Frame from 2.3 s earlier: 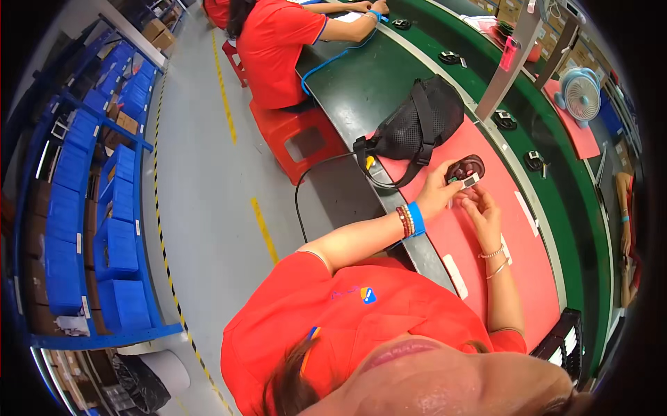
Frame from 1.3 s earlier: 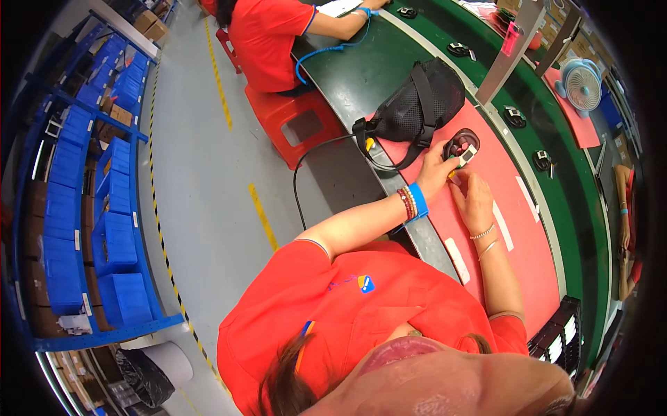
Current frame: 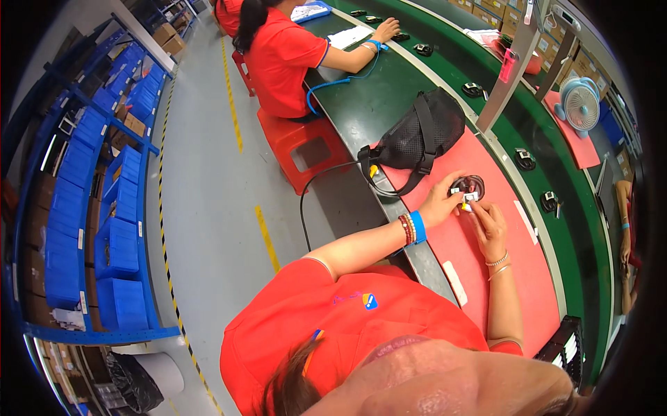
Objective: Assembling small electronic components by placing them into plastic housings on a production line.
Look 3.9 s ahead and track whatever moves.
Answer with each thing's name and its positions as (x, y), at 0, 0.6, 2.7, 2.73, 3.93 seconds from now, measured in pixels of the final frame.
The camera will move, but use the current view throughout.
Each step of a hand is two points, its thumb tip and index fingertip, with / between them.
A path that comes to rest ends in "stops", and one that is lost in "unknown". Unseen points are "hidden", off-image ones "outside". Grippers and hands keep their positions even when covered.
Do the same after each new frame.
black oval housing with circuit board and battery: (467, 190) (467, 191) (483, 190) (487, 186) (513, 210)
left hand: (463, 195)/(465, 171) (463, 195)/(465, 174) (482, 188)/(493, 184) (486, 183)/(497, 179) (512, 198)/(518, 192)
right hand: (474, 216)/(474, 203) (473, 216)/(471, 205) (490, 205)/(492, 192) (494, 201)/(496, 188) (514, 223)/(521, 209)

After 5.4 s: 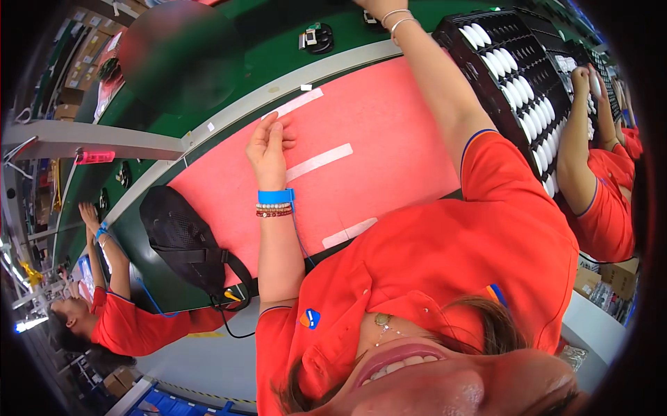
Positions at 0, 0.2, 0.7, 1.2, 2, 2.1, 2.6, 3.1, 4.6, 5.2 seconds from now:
black oval housing with circuit board and battery: (371, 17) outside outside hidden hidden hidden hidden hidden hidden hidden
black oval housing with circuit board and battery: hidden hidden (394, 19) (415, 6) (259, 43) (256, 44) (247, 45) (265, 50) (287, 4) hidden
left hand: (276, 125)/(277, 115) (272, 126)/(274, 119) (281, 79)/(280, 71) (332, 305)/(343, 305) (268, 64)/(263, 40) (263, 63)/(255, 44) (259, 59)/(242, 43) (261, 61)/(244, 40) (272, 70)/(249, 60) (278, 72)/(273, 63)
right hand: outside outside outside (400, 9)/(411, 3) (295, 64)/(292, 31) (284, 92)/(288, 58) (276, 78)/(274, 85) (292, 83)/(278, 69) (282, 5)/outside (394, 12)/(408, 7)

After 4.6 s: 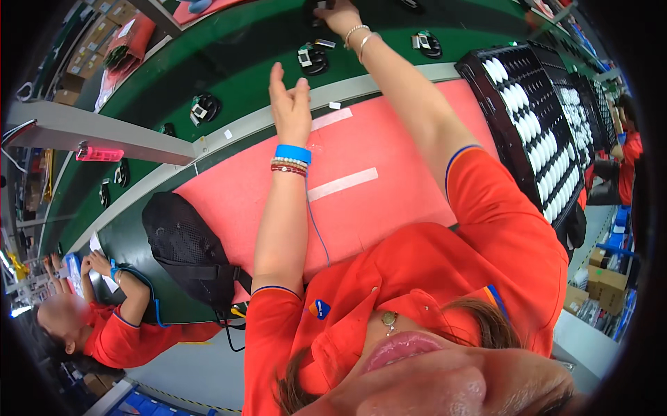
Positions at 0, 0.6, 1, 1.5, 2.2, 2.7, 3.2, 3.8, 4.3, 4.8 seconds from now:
black oval housing with circuit board and battery: (427, 45) (433, 42) (393, 53) (382, 57) (299, 71) (315, 83) (314, 88) (313, 27) (321, 18) hidden
black oval housing with circuit board and battery: hidden hidden hidden hidden hidden hidden hidden (390, 42) (371, 47) (344, 57)
left hand: (306, 77)/(281, 63) (309, 80)/(304, 69) (310, 73)/(305, 61) (318, 74)/(308, 58) (309, 73)/(303, 57) (311, 79)/(309, 57) (301, 83)/(312, 68) (292, 74)/(272, 64) (302, 80)/(297, 69) (284, 69)/(275, 56)
right hand: (315, 11)/(329, 1) (422, 35)/(435, 31) (393, 42)/(384, 24) (387, 58)/(385, 33) (335, 86)/(334, 73) (347, 89)/(329, 75) (343, 93)/(325, 83) (304, 26)/(316, 10) (361, 17)/(377, 11) (362, 57)/(348, 33)

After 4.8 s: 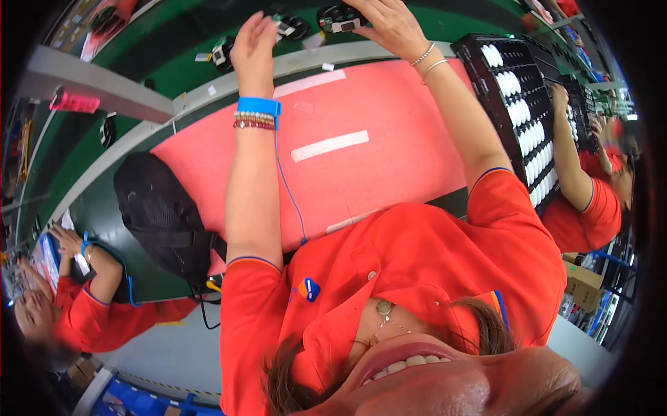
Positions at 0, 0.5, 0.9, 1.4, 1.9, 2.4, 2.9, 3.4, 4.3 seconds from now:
black oval housing with circuit board and battery: (341, 19) (299, 45) (301, 49) (313, 49) (307, 45) outside hidden hidden hidden
black oval housing with circuit board and battery: hidden hidden hidden hidden hidden (329, 17) (346, 15) (315, 37) (285, 36)
left hand: (276, 27)/(266, 15) (301, 28)/(298, 13) (293, 33)/(286, 15) (303, 38)/(302, 22) (294, 41)/(297, 26) (291, 34)/(270, 22) (291, 39)/(286, 29) (313, 42)/(303, 20) (281, 39)/(275, 23)
right hand: (358, 22)/outside (325, 51)/(327, 20) (324, 58)/(311, 43) (333, 52)/(320, 35) (321, 52)/(311, 41) outside (328, 8)/outside (328, 46)/(304, 24) (309, 53)/(295, 40)

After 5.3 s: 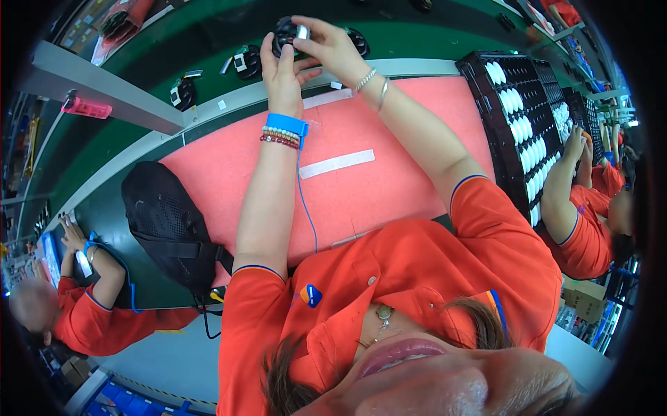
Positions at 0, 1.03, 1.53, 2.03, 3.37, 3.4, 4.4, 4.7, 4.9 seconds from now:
black oval housing with circuit board and battery: (356, 44) (330, 47) (291, 39) (299, 55) outside outside hidden hidden hidden
black oval housing with circuit board and battery: hidden hidden hidden hidden (332, 41) (332, 41) (280, 46) (276, 44) (282, 51)
left hand: (286, 48)/(272, 39) (304, 56)/(287, 34) (293, 52)/(276, 33) (295, 61)/(290, 41) (301, 48)/(285, 33) (303, 47)/(289, 32) (278, 52)/(268, 37) (271, 51)/(259, 37) (271, 54)/(264, 37)
right hand: (298, 40)/(297, 19) (347, 53)/(336, 23) (302, 77)/(300, 71) (318, 70)/(304, 56) outside outside (294, 77)/(292, 61) (299, 70)/(292, 59) (301, 70)/(287, 59)

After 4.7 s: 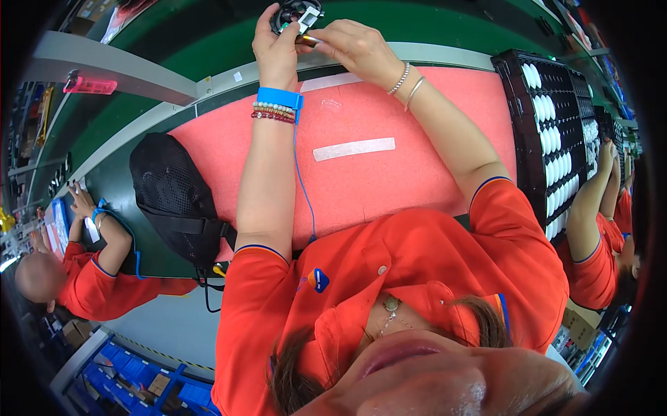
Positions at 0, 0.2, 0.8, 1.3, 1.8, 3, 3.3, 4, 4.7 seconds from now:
black oval housing with circuit board and battery: (297, 18) (304, 26) (310, 34) (310, 17) outside outside outside hidden hidden
black oval housing with circuit board and battery: hidden hidden hidden hidden (348, 25) (352, 4) (331, 7) (303, 15) (319, 35)
left hand: (292, 24)/(281, 9) (293, 27)/(286, 10) (291, 35)/(304, 19) (296, 19)/(289, 5) (293, 18)/(284, 12) (333, 39)/(327, 24) (332, 33)/(332, 22) (311, 25)/(303, 11) (317, 35)/(317, 19)
right hand: (322, 46)/(315, 34) (323, 46)/(309, 34) (329, 44)/(309, 37) (311, 21)/outside outside outside outside (332, 48)/(324, 35) (340, 43)/(326, 32)

